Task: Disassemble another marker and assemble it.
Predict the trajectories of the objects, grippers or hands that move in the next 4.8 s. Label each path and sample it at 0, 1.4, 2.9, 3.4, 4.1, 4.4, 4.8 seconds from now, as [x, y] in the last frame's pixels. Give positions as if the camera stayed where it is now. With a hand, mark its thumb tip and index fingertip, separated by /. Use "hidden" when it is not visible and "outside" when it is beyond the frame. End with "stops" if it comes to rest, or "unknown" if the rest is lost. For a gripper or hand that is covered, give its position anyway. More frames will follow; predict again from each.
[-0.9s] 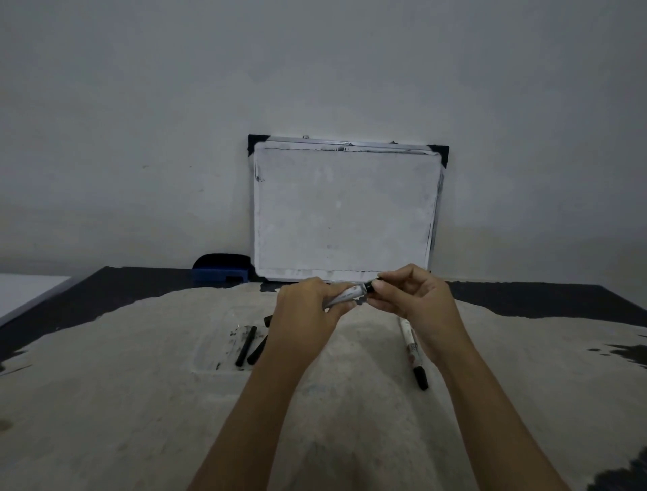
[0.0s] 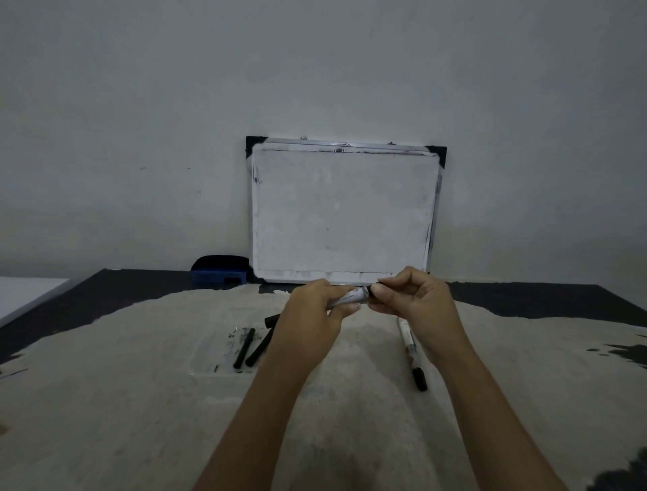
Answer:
gray marker with black cap: [318, 306] [320, 305] [318, 304] [319, 304] [324, 293] [332, 310] [440, 338]
small black marker end plug: [370, 292] [374, 297] [386, 280] [369, 287] [356, 255] [313, 257] [436, 292]
left hand: [357, 299]/[363, 279] [360, 303]/[362, 279] [358, 299]/[359, 277] [357, 298]/[357, 276] [350, 277]/[353, 284] [329, 275]/[339, 286] [357, 344]/[340, 327]
right hand: [373, 290]/[379, 291] [376, 298]/[376, 284] [389, 277]/[382, 269] [372, 282]/[372, 277] [372, 278]/[358, 265] [330, 329]/[326, 329] [437, 336]/[434, 348]

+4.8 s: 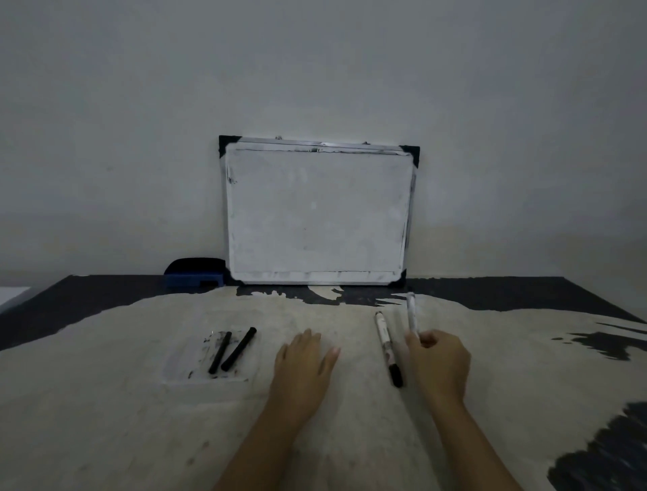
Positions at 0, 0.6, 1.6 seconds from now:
gray marker with black cap: [416, 334] [406, 349] [409, 348]
small black marker end plug: [410, 290] [392, 314] [395, 314]
right hand: [412, 332]/[409, 344] [403, 338]/[409, 358] [404, 337]/[418, 335]

